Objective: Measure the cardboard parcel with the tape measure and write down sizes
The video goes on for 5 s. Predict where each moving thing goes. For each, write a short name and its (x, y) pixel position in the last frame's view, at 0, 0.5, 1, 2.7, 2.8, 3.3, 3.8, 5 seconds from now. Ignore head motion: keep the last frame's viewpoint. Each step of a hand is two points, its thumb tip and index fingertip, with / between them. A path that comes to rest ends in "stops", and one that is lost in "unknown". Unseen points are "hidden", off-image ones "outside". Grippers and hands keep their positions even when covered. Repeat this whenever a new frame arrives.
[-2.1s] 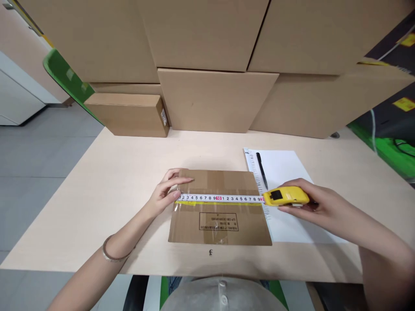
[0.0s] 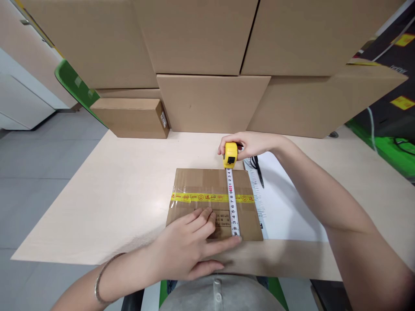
yellow tape measure: (230, 155) (238, 233) (269, 179) (270, 171) (244, 170) (207, 177) (212, 209) (213, 209)
cardboard parcel with yellow tape: (214, 203) (212, 200) (211, 199) (225, 191) (225, 191) (211, 211) hidden (210, 209)
black pen: (259, 172) (259, 172) (259, 172) (259, 172) (259, 172) (259, 172) (259, 172) (284, 157)
left hand: (224, 269)/(239, 238) (212, 273)/(218, 224) (174, 183)/(186, 169) (182, 219)/(180, 181) (183, 219)/(178, 180) (174, 190)/(177, 165) unknown
right hand: (237, 159)/(224, 157) (252, 240)/(239, 230) (265, 177)/(263, 184) (253, 183)/(268, 178) (241, 183)/(255, 177) (203, 200)/(200, 175) (214, 204)/(217, 193) (249, 164)/(262, 166)

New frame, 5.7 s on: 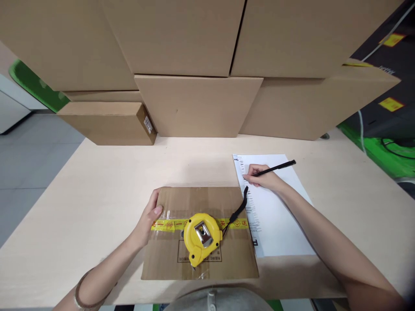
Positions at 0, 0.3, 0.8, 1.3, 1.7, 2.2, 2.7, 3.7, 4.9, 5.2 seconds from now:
yellow tape measure: (202, 238) (202, 238) (202, 238) (202, 238) (202, 238) (180, 209) (201, 218) (161, 224) (223, 172) (233, 196)
cardboard parcel with yellow tape: (200, 232) (200, 231) (201, 231) (202, 230) (205, 229) (204, 235) (205, 231) hidden (204, 224) (204, 224)
black pen: (272, 169) (271, 168) (272, 165) (247, 172) (252, 180) stops
left hand: (162, 202)/(169, 189) (161, 202)/(169, 189) (162, 202)/(170, 189) (159, 203)/(158, 179) (145, 203)/(174, 195) (138, 205)/(173, 196) (157, 212)/(173, 195) unknown
right hand: (242, 177)/(253, 178) (241, 177)/(253, 178) (242, 176)/(255, 177) (247, 178)/(257, 190) (212, 216)/(205, 193) (172, 233)/(172, 203) (196, 232)/(192, 211) (170, 227)/(152, 223) (233, 175)/(217, 175) (243, 204)/(224, 204)

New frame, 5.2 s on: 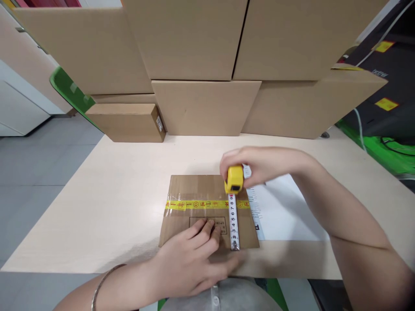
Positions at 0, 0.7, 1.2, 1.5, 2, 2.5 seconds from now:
yellow tape measure: (234, 179) (264, 188) (290, 166) (185, 176) (282, 179) hidden
cardboard parcel with yellow tape: (209, 209) (210, 210) (220, 187) (220, 203) (222, 195) (221, 195)
left hand: (227, 277)/(239, 248) (169, 185)/(182, 185) (179, 217)/(174, 173) (178, 223)/(159, 170) (177, 224)/(178, 185) (177, 224)/(174, 183)
right hand: (243, 185)/(227, 184) (261, 194)/(258, 190) (279, 175)/(277, 166) (181, 192)/(187, 178) (273, 192)/(271, 182) unknown

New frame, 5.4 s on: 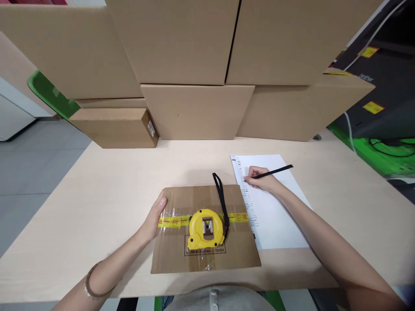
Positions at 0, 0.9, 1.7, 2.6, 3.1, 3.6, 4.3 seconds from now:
yellow tape measure: (206, 230) (206, 230) (172, 215) (230, 203) (232, 237) (247, 268) (219, 169)
black pen: (271, 173) (249, 176) stops
left hand: (167, 193)/(180, 191) (164, 201)/(177, 199) (151, 209)/(175, 195) (162, 213)/(177, 199) (166, 248)/(181, 224) (212, 290)/(209, 265) outside/(240, 263)
right hand: (242, 179)/(253, 180) (240, 177)/(239, 172) (169, 228)/(159, 202) (232, 214)/(222, 204) (230, 245)/(221, 238) (249, 264)/(237, 271) (226, 170)/(213, 171)

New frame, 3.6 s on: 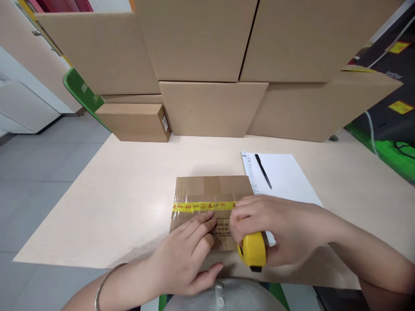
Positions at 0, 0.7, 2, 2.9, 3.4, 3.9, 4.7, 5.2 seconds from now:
yellow tape measure: (254, 251) (229, 161) (314, 182) (287, 186) (273, 188) (207, 171) (220, 214) (220, 214)
cardboard parcel with yellow tape: (215, 210) (218, 211) (222, 196) (231, 208) (231, 207) (220, 213) (218, 206) (217, 203)
black pen: (263, 171) (263, 171) (263, 171) (263, 171) (263, 171) (264, 171) (265, 170) (265, 160)
left hand: (220, 266)/(217, 244) (233, 293)/(247, 246) (182, 210)/(182, 172) (187, 236)/(189, 197) (188, 234)/(187, 191) (183, 207)/(180, 175) unknown
right hand: (256, 247)/(244, 250) (237, 162)/(223, 163) (310, 184)/(299, 188) unknown

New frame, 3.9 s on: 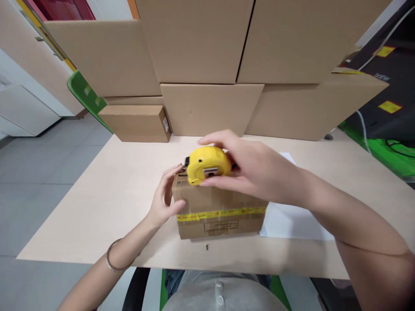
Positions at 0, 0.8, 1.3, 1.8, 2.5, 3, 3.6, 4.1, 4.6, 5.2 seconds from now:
yellow tape measure: (207, 164) (220, 208) (220, 208) (220, 208) (220, 208) (220, 208) (220, 208) (220, 208) (206, 205) (221, 185)
cardboard parcel with yellow tape: (220, 206) (218, 200) (217, 197) (217, 197) (217, 196) (217, 196) stops
black pen: (261, 162) (262, 166) (263, 158) (285, 174) (286, 172) (286, 175) (280, 167) (262, 169) (245, 163) (245, 163)
right hand: (201, 182)/(198, 153) (253, 160)/(255, 169) (262, 170)/(266, 178) (254, 179)/(263, 180) (255, 179)/(265, 180) (254, 180)/(264, 180) (256, 178)/(268, 183) (258, 166)/(262, 171) (201, 221)/(199, 191) (219, 195)/(217, 181)

